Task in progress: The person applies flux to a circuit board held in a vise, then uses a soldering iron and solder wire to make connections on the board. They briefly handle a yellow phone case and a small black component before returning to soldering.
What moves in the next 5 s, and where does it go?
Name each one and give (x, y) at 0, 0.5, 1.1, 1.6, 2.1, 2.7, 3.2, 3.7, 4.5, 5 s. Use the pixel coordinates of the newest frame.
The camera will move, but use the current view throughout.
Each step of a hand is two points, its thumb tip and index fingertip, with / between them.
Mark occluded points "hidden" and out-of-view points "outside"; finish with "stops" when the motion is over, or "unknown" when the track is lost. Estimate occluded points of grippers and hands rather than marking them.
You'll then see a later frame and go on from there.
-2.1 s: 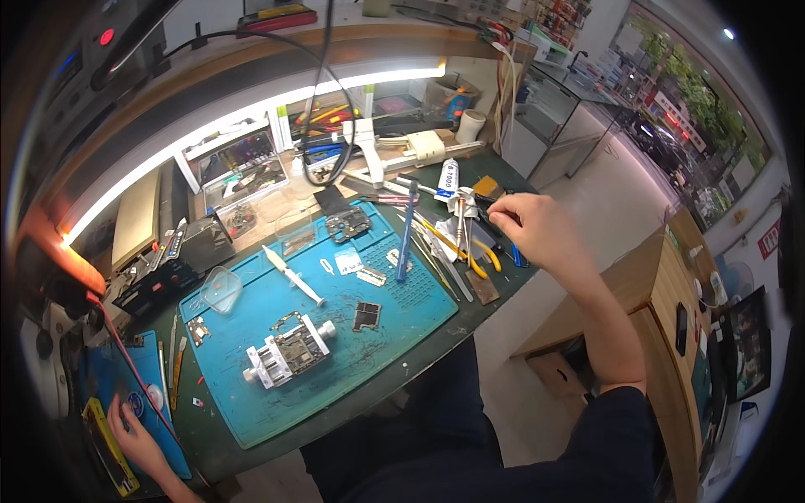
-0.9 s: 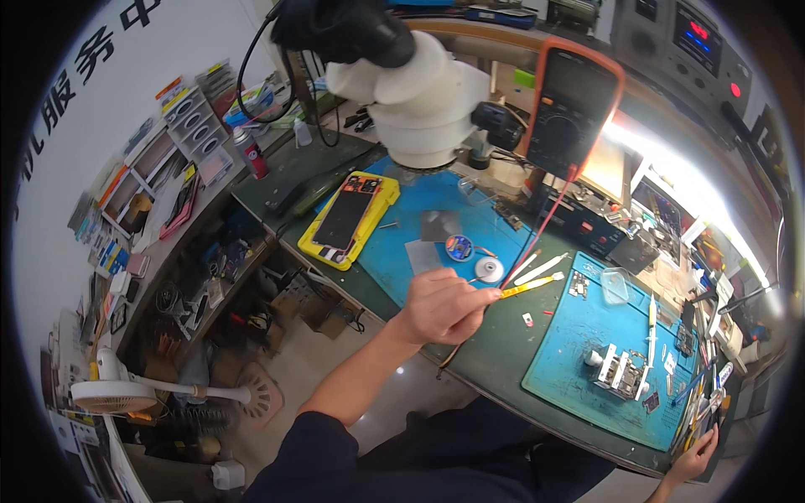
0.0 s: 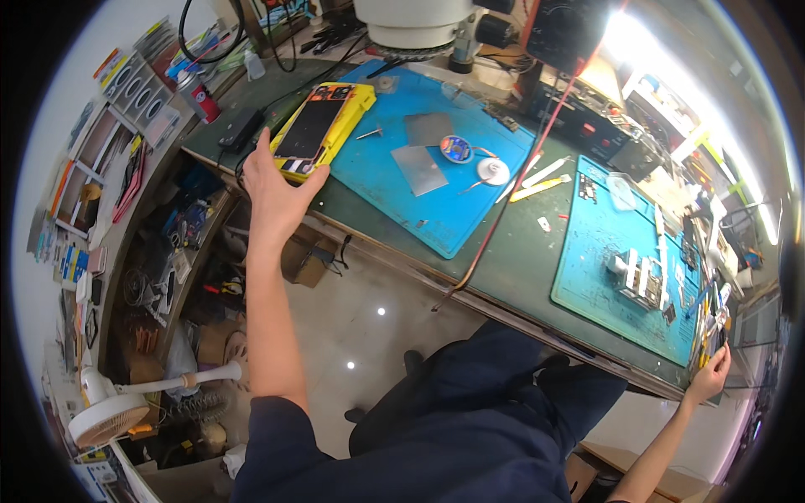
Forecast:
left hand: (324, 171)/(265, 131) (310, 159)/(267, 122) (381, 157)/(369, 110) (505, 157)/(519, 123) (488, 145)/(498, 111) (575, 217)/(573, 204) (586, 314)/(581, 281) (486, 315)/(505, 301) (307, 235)/(279, 195) (345, 173)/(291, 131)
right hand: (723, 351)/(726, 344) (717, 351)/(720, 345) (697, 330)/(704, 323) (696, 330)/(708, 327) (724, 335)/(724, 329) (720, 346)/(722, 344) (707, 367)/(710, 359) (719, 368)/(723, 359) (722, 358)/(725, 353) (717, 373)/(719, 372)

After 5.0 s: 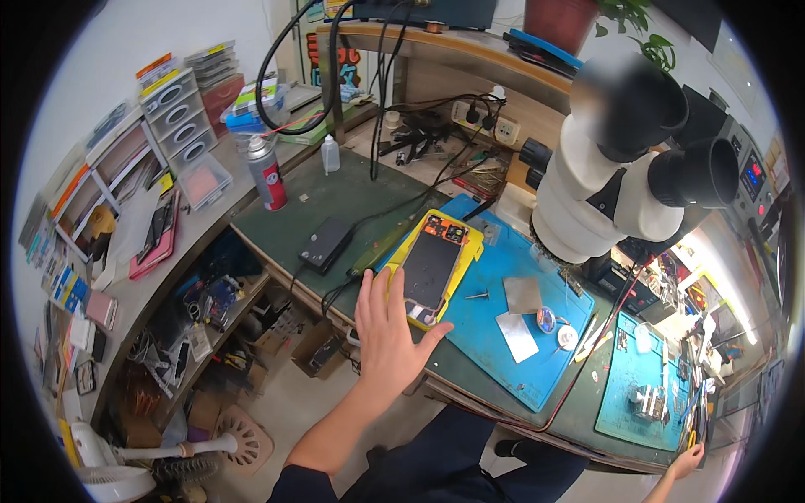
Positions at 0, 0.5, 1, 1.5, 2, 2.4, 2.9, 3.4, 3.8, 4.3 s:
opened black smartphone: (430, 267) (436, 259) (431, 257) (449, 249) (437, 253) (434, 244) (432, 248) (431, 243) (426, 240) (424, 258)
yellow phone case: (435, 269) (435, 269) (435, 269) (453, 265) (447, 262) (438, 265) (432, 262) (430, 262) (425, 261) (430, 278)
left hand: (447, 327)/(399, 272) (438, 310)/(407, 250) (416, 310)/(398, 248) (406, 313)/(441, 288) (418, 320)/(427, 298) (429, 266)/(406, 211) (425, 284)/(406, 212) (417, 279)/(410, 207) (410, 275)/(402, 201) (405, 295)/(394, 215)
right hand: (701, 446)/(703, 444) (697, 450)/(699, 448) (696, 449)/(698, 447) (694, 449)/(697, 445) (693, 450)/(695, 446) (692, 449)/(694, 446) (692, 449)/(694, 445) (692, 447)/(693, 442) (691, 445)/(692, 442) (697, 435)/(704, 426)

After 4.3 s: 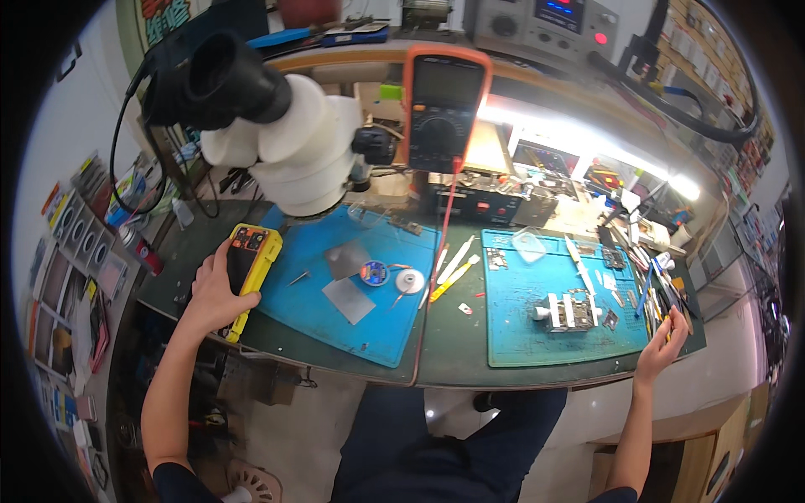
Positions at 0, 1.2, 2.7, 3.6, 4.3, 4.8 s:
opened black smartphone: (240, 264) (222, 280) (312, 267) stops
yellow phone case: (253, 278) (243, 295) (291, 267) stops
white spool of solder wick: (409, 280) (409, 280) (397, 274) (566, 376) (585, 356) (600, 357)
black-handled cutters: hidden hidden hidden (678, 297) (682, 278) (699, 304)
left hand: (252, 300)/(225, 239) (245, 328)/(217, 260) (379, 287)/(404, 265) (562, 381)/(562, 380) (601, 348)/(601, 349) (621, 351)/(621, 354)
right hand: (668, 323)/(672, 309) (403, 215)/(420, 219) (599, 424)/(594, 426) (681, 356)/(685, 351) (687, 286)/(686, 272) (699, 303)/(695, 296)

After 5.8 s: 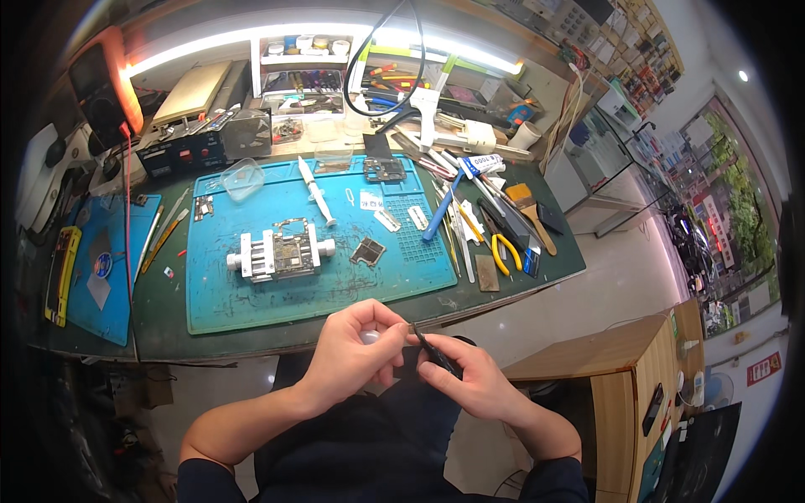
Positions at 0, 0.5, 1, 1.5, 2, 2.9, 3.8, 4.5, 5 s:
white spool of solder wick: (370, 336) (369, 340) (403, 363) (406, 361) (403, 362) (403, 365) (396, 364) (386, 359) (376, 365)
black-handled cutters: (438, 355) (434, 360) (454, 383) (454, 384) (448, 385) (447, 385) (510, 364) (533, 218) (541, 226)
left hand: (406, 327)/(401, 332) (404, 332)/(398, 338) (432, 360)/(428, 365) (437, 360)/(431, 367) (435, 364)/(429, 370) (432, 368)/(427, 372) (428, 364)/(423, 370) (411, 345)/(410, 347) (390, 337)/(403, 335)
right hand: (424, 370)/(413, 340) (420, 373)/(410, 346) (437, 389)/(431, 371) (438, 392)/(426, 378) (434, 396)/(421, 385) (434, 399)/(419, 384) (526, 366)/(504, 337) (528, 221)/(540, 210) (419, 341)/(420, 332)

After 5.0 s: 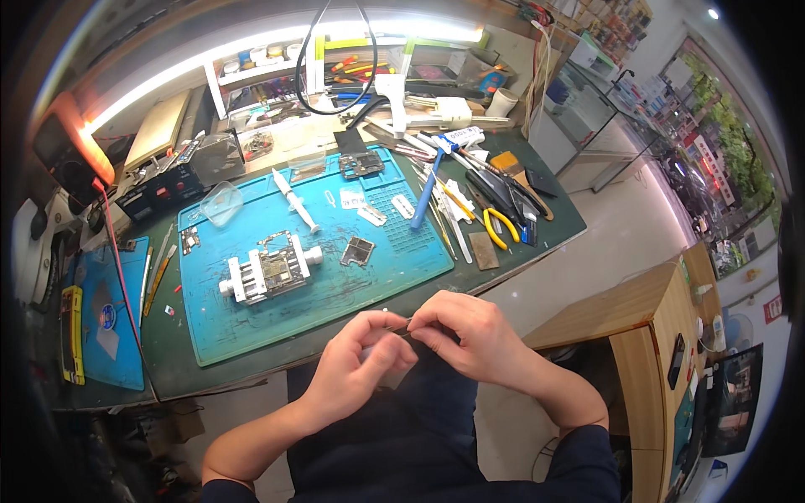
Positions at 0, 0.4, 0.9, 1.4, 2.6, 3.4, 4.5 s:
white spool of solder wick: (382, 365) (376, 380) hidden hidden hidden hidden hidden
left hand: (391, 335)/(406, 330) (392, 361)/(404, 351) (381, 344)/(382, 339) (383, 346)/(385, 341) (385, 339)/(390, 333) stops
right hand: (422, 334)/(421, 325) (423, 343)/(410, 335) (415, 335)/(409, 314) (415, 342)/(413, 331) (414, 342)/(413, 330) (414, 346)/(415, 335) (421, 333)/(414, 315)

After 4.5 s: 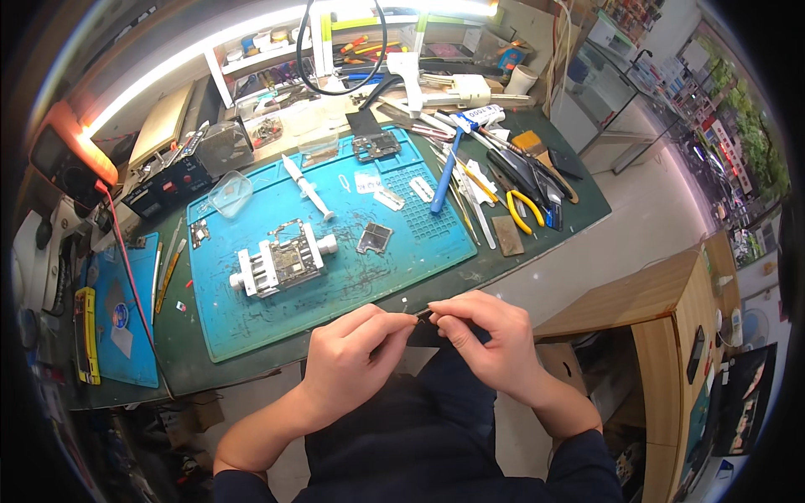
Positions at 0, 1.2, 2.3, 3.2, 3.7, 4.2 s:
blue and yellow soldering iron: hidden hidden hidden outside (375, 264) (366, 272)
left hand: (403, 330)/(407, 323) (407, 340)/(409, 332) (314, 318)/(313, 310) (273, 312)/(251, 243) (291, 338)/(277, 323) (311, 340)/(307, 319)
right hand: (443, 325)/(436, 306) (428, 336)/(429, 328) (340, 223)/(353, 224) outside (348, 330)/(338, 284) (331, 332)/(329, 289)

